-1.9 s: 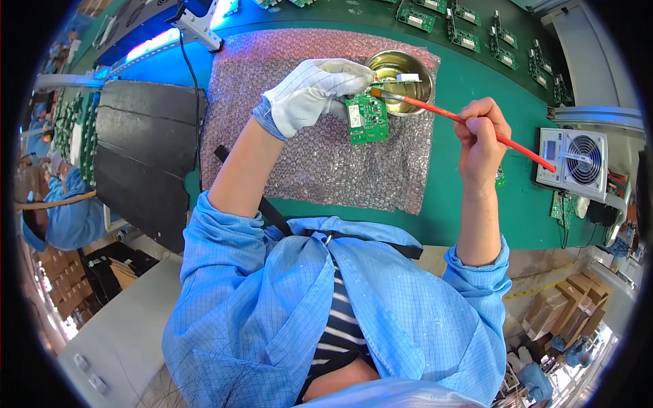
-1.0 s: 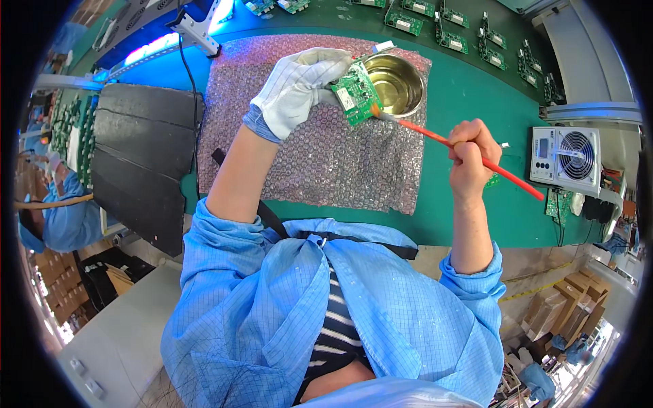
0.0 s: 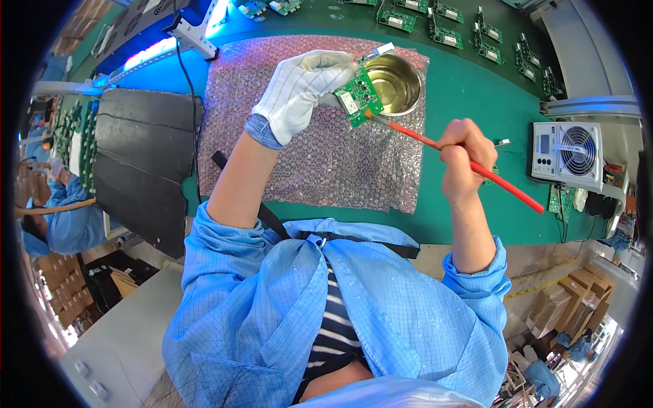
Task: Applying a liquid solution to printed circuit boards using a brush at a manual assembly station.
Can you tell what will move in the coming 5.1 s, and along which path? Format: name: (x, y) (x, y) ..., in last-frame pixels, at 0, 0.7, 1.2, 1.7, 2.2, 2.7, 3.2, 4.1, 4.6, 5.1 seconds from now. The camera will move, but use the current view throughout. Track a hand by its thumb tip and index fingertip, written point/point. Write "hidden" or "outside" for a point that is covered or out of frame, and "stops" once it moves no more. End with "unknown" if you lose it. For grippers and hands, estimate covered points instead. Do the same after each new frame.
red-handled brush: (457, 156) (452, 142) (448, 145) (448, 137) (450, 142) (461, 133) (439, 132) (423, 124) (430, 136) (466, 120)
green circuit board: (359, 99) (360, 86) (357, 74) (320, 21) hidden hidden hidden hidden hidden hidden
green circuit board: outside outside outside outside outside outside (279, 68) (305, 111) (321, 144) (234, 176)
left hand: (345, 65)/(349, 63) (337, 65)/(341, 56) (331, 56)/(329, 46) (301, 2)/(305, 1) outside (325, 1)/(322, 0) (272, 75)/(283, 58) (259, 86)/(272, 80) (281, 106)/(304, 104) (229, 143)/(224, 116)
right hand: (450, 147)/(446, 147) (458, 143)/(453, 142) (449, 144)/(443, 144) (453, 140)/(449, 139) (457, 146)/(456, 144) (465, 129)/(463, 132) (432, 115)/(428, 124) (421, 107)/(414, 116) (424, 120)/(420, 127) (480, 119)/(474, 125)

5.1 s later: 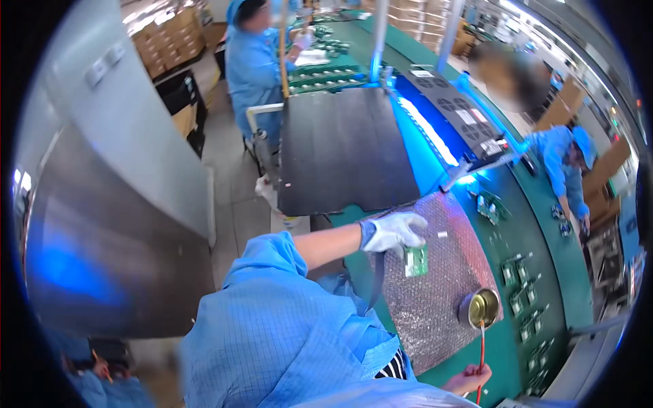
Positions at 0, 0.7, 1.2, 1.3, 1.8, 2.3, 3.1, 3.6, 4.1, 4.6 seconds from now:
red-handled brush: (483, 362) (489, 317) (487, 313) (487, 317) (483, 349) (478, 366) (494, 368) (498, 339) (496, 340) (487, 355)
green circuit board: (415, 260) (346, 99) (394, 231) (400, 258) (430, 277) (466, 277) (478, 272) (474, 298) (473, 299) (479, 294)
left hand: (424, 244)/(426, 227) (347, 83)/(330, 65) (410, 212)/(410, 211) (415, 236)/(415, 237) (435, 246)/(436, 259) (463, 251)/(469, 261) (480, 246)/(482, 253) (490, 282)/(484, 284) (489, 284)/(482, 286) (490, 277)/(486, 279)
right hand: (489, 367)/(483, 368) (496, 345)/(488, 345) (497, 345)/(488, 345) (496, 350)/(487, 349) (488, 361)/(482, 363) (480, 365)/(480, 365) (496, 367)/(495, 366) (500, 344)/(500, 342) (496, 342)/(496, 340) (487, 353)/(487, 352)

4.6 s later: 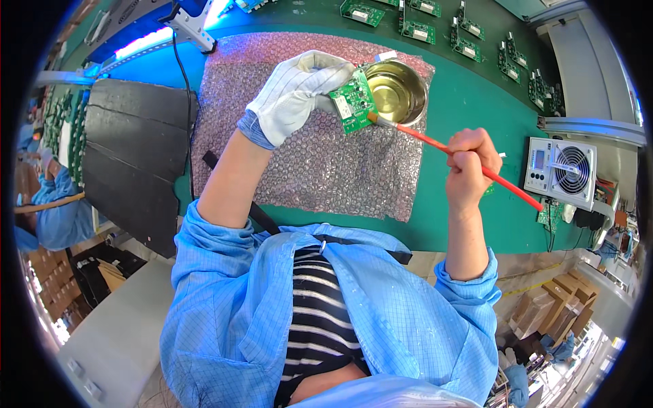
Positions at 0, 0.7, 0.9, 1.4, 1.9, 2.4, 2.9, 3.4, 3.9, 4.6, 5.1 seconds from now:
red-handled brush: (459, 156) (441, 161) (447, 158) (431, 97) (420, 88) (443, 117) (415, 155) (413, 160) (442, 167) (435, 153) (424, 160)
green circuit board: (354, 104) (362, 109) (362, 105) (126, 113) (75, 161) (184, 107) (313, 105) (334, 113) (331, 109) (333, 91) (335, 79)
left hand: (343, 69)/(348, 69) (353, 73)/(353, 74) (354, 77)/(354, 74) (105, 106)/(90, 97) (52, 165)/(50, 175) (153, 95)/(162, 81) (287, 77)/(297, 67) (313, 81)/(319, 72) (315, 81)/(319, 69) (307, 77)/(308, 61) (309, 65)/(306, 53)
right hand: (456, 152)/(453, 153) (433, 149)/(432, 150) (441, 151)/(442, 157) (461, 108)/(456, 117) (456, 90)/(452, 103) (457, 110)/(452, 121) (420, 155)/(418, 152) (409, 155)/(405, 154) (435, 161)/(433, 161) (430, 154)/(427, 154) (422, 159)/(419, 159)

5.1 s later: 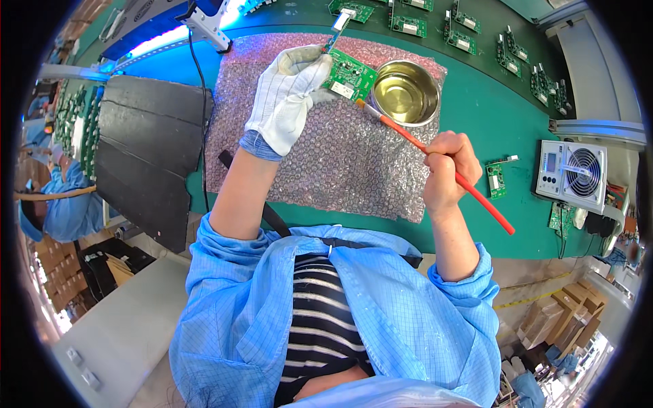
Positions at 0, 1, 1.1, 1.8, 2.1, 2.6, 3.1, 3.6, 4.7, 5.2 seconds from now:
red-handled brush: (437, 158) (469, 145) (470, 143) (492, 148) (481, 136) (459, 127) (463, 154) (456, 146) (461, 139) (452, 143)
green circuit board: (349, 78) outside outside hidden hidden hidden hidden hidden hidden hidden
green circuit board: (353, 10) (353, 10) (347, 9) (356, 71) (367, 102) (365, 111) (358, 99) (365, 101) (364, 100) (359, 78)
left hand: (323, 63)/(321, 52) outside outside/(319, 5) (320, 48)/(330, 50) (355, 71)/(365, 65) (365, 77)/(369, 76) (350, 66)/(357, 64) (353, 66)/(363, 63) (351, 66)/(359, 66) (333, 58)/(339, 50)
right hand: (435, 157)/(431, 157) (474, 144)/(474, 145) (470, 137)/(468, 140) (495, 145)/(492, 147) (489, 138)/(488, 139) (466, 128)/(464, 127) (462, 153)/(460, 152) (457, 147)/(457, 148) (465, 140)/(464, 139) (457, 147)/(455, 148)

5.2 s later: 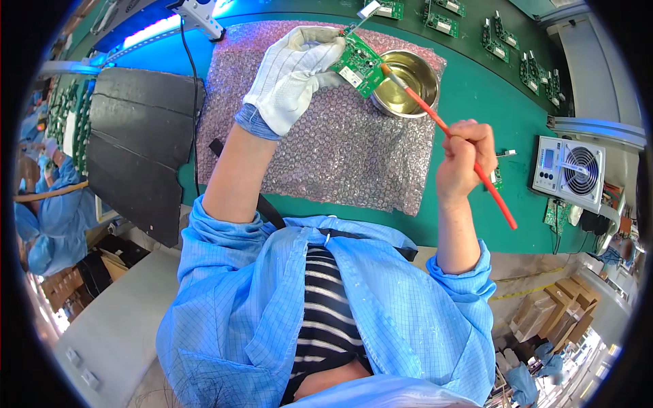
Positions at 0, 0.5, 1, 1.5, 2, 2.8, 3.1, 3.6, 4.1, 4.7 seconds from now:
red-handled brush: (452, 137) (439, 147) (453, 139) (462, 138) (460, 132) (493, 138) (465, 123) (466, 126) (469, 140) (456, 139)
green circuit board: (359, 66) (355, 57) outside hidden hidden hidden hidden hidden hidden hidden
green circuit board: hidden hidden outside outside (334, 10) (363, 95) (366, 115) (364, 109) (360, 94) (367, 96)
left hand: (331, 46)/(336, 38) (331, 41)/(330, 31) outside outside outside/(308, 2) (347, 58)/(355, 60) (366, 73)/(370, 73) (362, 69)/(366, 70) (348, 55)/(355, 57) (356, 58)/(360, 58)
right hand: (457, 141)/(454, 141) (440, 145)/(437, 145) (459, 144)/(459, 143) (471, 145)/(471, 144) (458, 125)/(455, 127) (501, 138)/(499, 140) (473, 123)/(471, 123) (468, 123)/(466, 123) (469, 140)/(466, 141) (453, 132)/(451, 132)

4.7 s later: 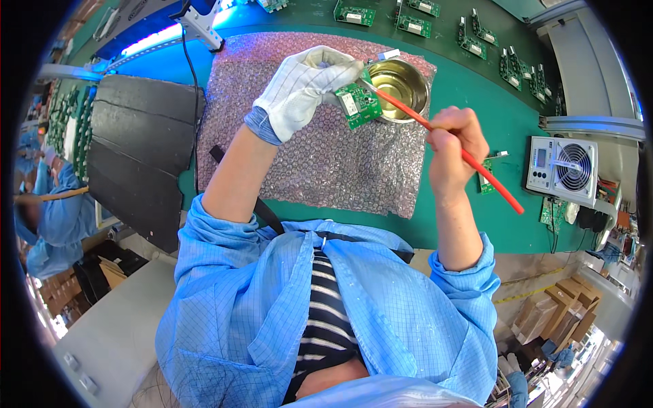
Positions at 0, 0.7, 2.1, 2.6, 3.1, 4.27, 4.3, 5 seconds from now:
red-handled brush: (445, 140) (445, 156) (434, 150) (458, 147) (456, 136) (459, 133) (455, 132) (458, 145)
green circuit board: (359, 103) (355, 95) (347, 70) outside outside hidden hidden hidden
green circuit board: (355, 15) (355, 15) (355, 15) (355, 15) (355, 15) (365, 121) (366, 123) (357, 112)
left hand: (348, 67)/(352, 67) (342, 65)/(345, 61) (324, 52)/(324, 48) outside (325, 8)/(314, 9) (352, 105)/(367, 81) (356, 108)/(367, 84) (357, 77)/(351, 83)
right hand: (441, 134)/(439, 133) (446, 152)/(445, 154) (437, 146)/(434, 148) (466, 154)/(467, 154) (466, 136)/(465, 140) (465, 135)/(463, 134) (463, 133)/(461, 133) (460, 138)/(458, 139)

